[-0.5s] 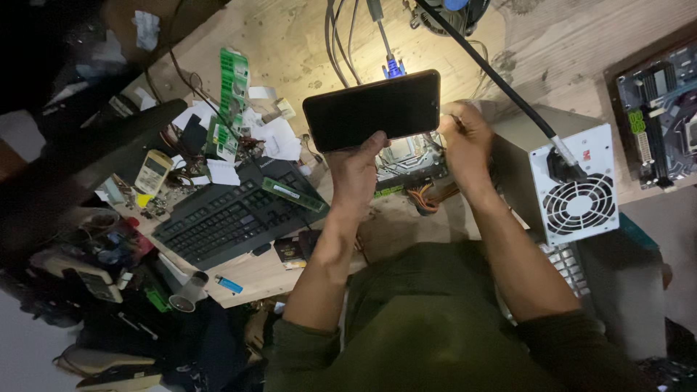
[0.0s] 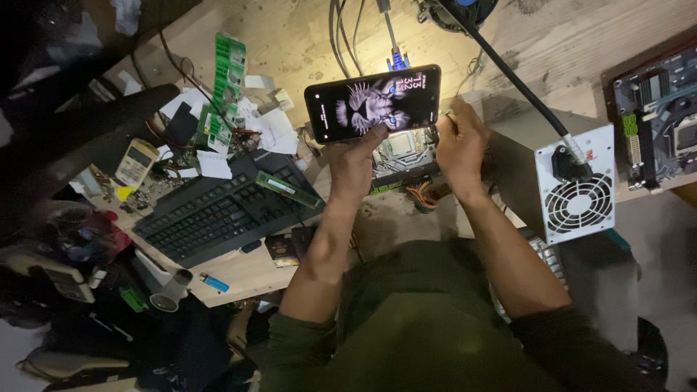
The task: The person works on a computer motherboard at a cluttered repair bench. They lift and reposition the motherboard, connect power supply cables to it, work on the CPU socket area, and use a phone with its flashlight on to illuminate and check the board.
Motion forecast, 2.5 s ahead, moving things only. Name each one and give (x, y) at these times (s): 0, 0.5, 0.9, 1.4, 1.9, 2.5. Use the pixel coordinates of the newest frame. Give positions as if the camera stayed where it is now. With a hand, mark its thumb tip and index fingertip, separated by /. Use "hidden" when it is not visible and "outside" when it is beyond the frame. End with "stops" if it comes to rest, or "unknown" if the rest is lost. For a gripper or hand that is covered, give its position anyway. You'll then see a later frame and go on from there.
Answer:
black smartphone: (372, 105) (357, 104) (367, 106) (369, 110) (365, 105) (363, 106)
thin wire with small connector: (469, 73) (465, 73) (455, 77) (456, 67) stops
left hand: (380, 128)/(381, 120) (363, 128)/(353, 112) (369, 128)/(363, 114) (372, 132)/(363, 113) (368, 129)/(359, 109) (368, 127)/(361, 111)
right hand: (443, 118)/(445, 105) (435, 116)/(438, 102) (431, 117)/(431, 103) (436, 120)/(438, 103) (436, 116)/(437, 103) (444, 116)/(430, 109)

